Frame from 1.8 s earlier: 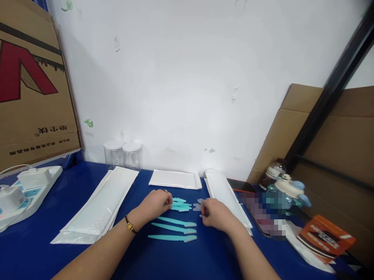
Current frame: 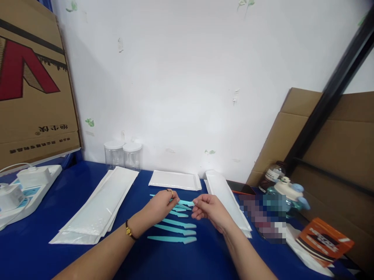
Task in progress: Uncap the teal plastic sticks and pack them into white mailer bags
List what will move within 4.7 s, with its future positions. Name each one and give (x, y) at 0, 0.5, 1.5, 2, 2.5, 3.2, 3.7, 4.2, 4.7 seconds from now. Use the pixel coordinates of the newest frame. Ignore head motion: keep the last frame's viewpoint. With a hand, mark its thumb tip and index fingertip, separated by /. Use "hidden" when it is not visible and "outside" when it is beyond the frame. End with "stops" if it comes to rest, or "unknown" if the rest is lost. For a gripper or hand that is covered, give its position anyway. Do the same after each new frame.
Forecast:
teal plastic stick: (179, 202) (176, 223) (176, 223) (176, 223) hidden hidden hidden hidden hidden
teal plastic stick: hidden hidden (176, 203) (177, 205) (178, 219) (176, 218) (176, 218) (176, 218) hidden
teal plastic stick: hidden hidden hidden hidden hidden (174, 205) (175, 204) (176, 205) (179, 212)
left hand: (179, 198)/(176, 205) (172, 212)/(173, 210) (172, 204)/(172, 205) (173, 205)/(174, 207) (173, 220)/(174, 219) (169, 208)/(170, 209) (170, 204)/(170, 207) (171, 204)/(172, 206) (174, 210)/(177, 213)
right hand: (194, 200)/(195, 205) (199, 207)/(200, 211) (197, 204)/(196, 202) (192, 203)/(190, 205) (203, 199)/(200, 200) (200, 207)/(198, 210) (193, 207)/(195, 206) (191, 208)/(196, 203) (188, 213)/(191, 208)

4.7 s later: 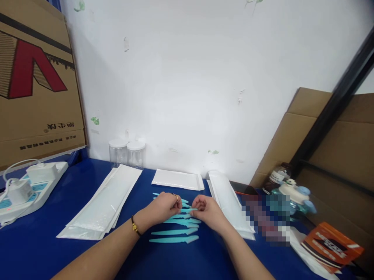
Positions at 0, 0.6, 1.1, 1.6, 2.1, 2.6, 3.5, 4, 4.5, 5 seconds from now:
teal plastic stick: hidden hidden (176, 201) (178, 201) (179, 202) (181, 209) (178, 213) (178, 213) hidden hidden
left hand: (177, 209)/(180, 212) (169, 200)/(172, 199) (172, 201)/(171, 204) (175, 200)/(174, 202) (176, 202)/(175, 203) (177, 211)/(177, 212) (173, 200)/(171, 205) (175, 200)/(173, 204) (175, 205)/(173, 211) (170, 201)/(171, 200)
right hand: (191, 212)/(194, 208) (214, 210)/(213, 211) (202, 206)/(202, 207) (198, 202)/(201, 202) (199, 198)/(201, 201) (197, 206)/(198, 205) (208, 207)/(205, 209) (202, 207)/(198, 209) (201, 205)/(197, 205) (210, 206)/(206, 207)

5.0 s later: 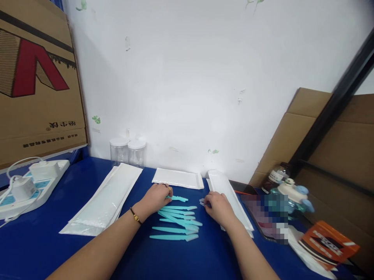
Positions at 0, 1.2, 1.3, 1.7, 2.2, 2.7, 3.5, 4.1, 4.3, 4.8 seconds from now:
bunch of teal plastic sticks: hidden hidden hidden hidden hidden hidden (179, 223) (188, 215) (191, 219) (188, 205)
teal plastic stick: (174, 198) (181, 206) (182, 208) (179, 205) (179, 205) hidden hidden hidden hidden hidden
teal plastic stick: hidden hidden hidden (174, 198) (175, 197) (179, 197) (180, 205) hidden hidden hidden
left hand: (170, 199)/(171, 198) (179, 202)/(177, 206) (178, 204)/(176, 208) (171, 198)/(173, 197) (173, 194)/(171, 197) (178, 195)/(175, 198) (180, 223)/(182, 202) (174, 218)/(181, 209) (175, 217)/(180, 213) (175, 212)/(181, 200)
right hand: (209, 204)/(206, 206) (199, 202)/(195, 203) (206, 197)/(201, 197) (206, 201)/(204, 204) (200, 199)/(198, 197) (197, 195)/(196, 199) (192, 206)/(190, 208) (200, 194)/(199, 193) (200, 192)/(197, 192) (213, 184)/(202, 185)

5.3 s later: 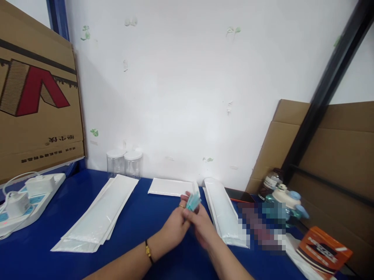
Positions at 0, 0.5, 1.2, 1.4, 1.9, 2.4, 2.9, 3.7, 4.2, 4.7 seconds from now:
white bubble mailer bag: (172, 187) (176, 188) (179, 192) (180, 203) (178, 212) (179, 224) (178, 222) (184, 232) (184, 240) (183, 239)
bunch of teal plastic sticks: (192, 205) (202, 206) (223, 197) (228, 198) (227, 199) (223, 198) (223, 198) (213, 185) (199, 186) (197, 191)
left hand: (191, 215)/(195, 201) (179, 203)/(172, 181) (171, 204)/(171, 187) (169, 215)/(176, 190) (191, 226)/(198, 214) (199, 224)/(195, 214) (207, 218)/(203, 213) (194, 217)/(199, 210) (197, 213)/(199, 204) (195, 214)/(197, 208)
right hand: (189, 207)/(190, 194) (195, 199)/(193, 201) (224, 186)/(217, 194) (226, 187)/(222, 192) (223, 188)/(220, 195) (220, 189)/(217, 195) (219, 189)/(214, 193) (208, 178)/(205, 185) (190, 191)/(186, 194) (200, 171)/(188, 176)

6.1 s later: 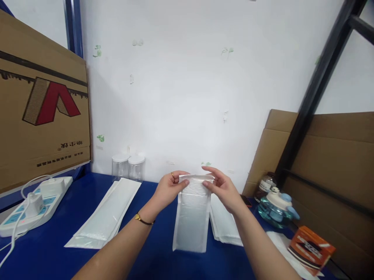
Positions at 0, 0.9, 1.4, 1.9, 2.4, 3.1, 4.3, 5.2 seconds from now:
white bubble mailer bag: (192, 214) (184, 233) (190, 218) (199, 213) (201, 210) (203, 206) (200, 205) (200, 205)
white bubble mailer bag: (109, 210) (109, 210) (109, 210) (109, 210) (109, 210) (123, 191) (170, 217) (177, 228)
left hand: (190, 182)/(190, 178) (195, 200)/(199, 202) (192, 191)/(190, 190) (200, 205)/(194, 189) (175, 199)/(169, 181) (132, 190)/(128, 176) (173, 200)/(187, 206) (184, 226)/(197, 219)
right hand: (206, 181)/(203, 170) (199, 191)/(196, 200) (220, 188)/(217, 183) (214, 207)/(215, 197) (214, 199)/(218, 190) (197, 215)/(195, 205) (208, 201)/(205, 192) (209, 196)/(207, 198)

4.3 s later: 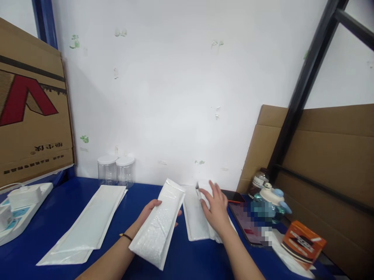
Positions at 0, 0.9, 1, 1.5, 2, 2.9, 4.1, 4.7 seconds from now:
white bubble mailer bag: (159, 223) (166, 236) (165, 236) (159, 191) (154, 197) (145, 197) (141, 193) (103, 180)
bunch of teal plastic sticks: hidden hidden hidden hidden (181, 233) (172, 228) (162, 234) (158, 220)
left hand: (164, 203)/(179, 209) (174, 231)/(188, 222) (173, 226)/(187, 225) (135, 186)/(148, 182) (158, 192)/(157, 184) (149, 193)/(150, 188) (145, 192)/(154, 186) (108, 181)/(114, 177)
right hand: (201, 202)/(198, 193) (202, 197)/(200, 198) (201, 200)/(199, 198) (186, 210)/(184, 200) (178, 217)/(173, 212) (184, 255)/(180, 256) (158, 219)/(161, 217) (158, 222)/(161, 224)

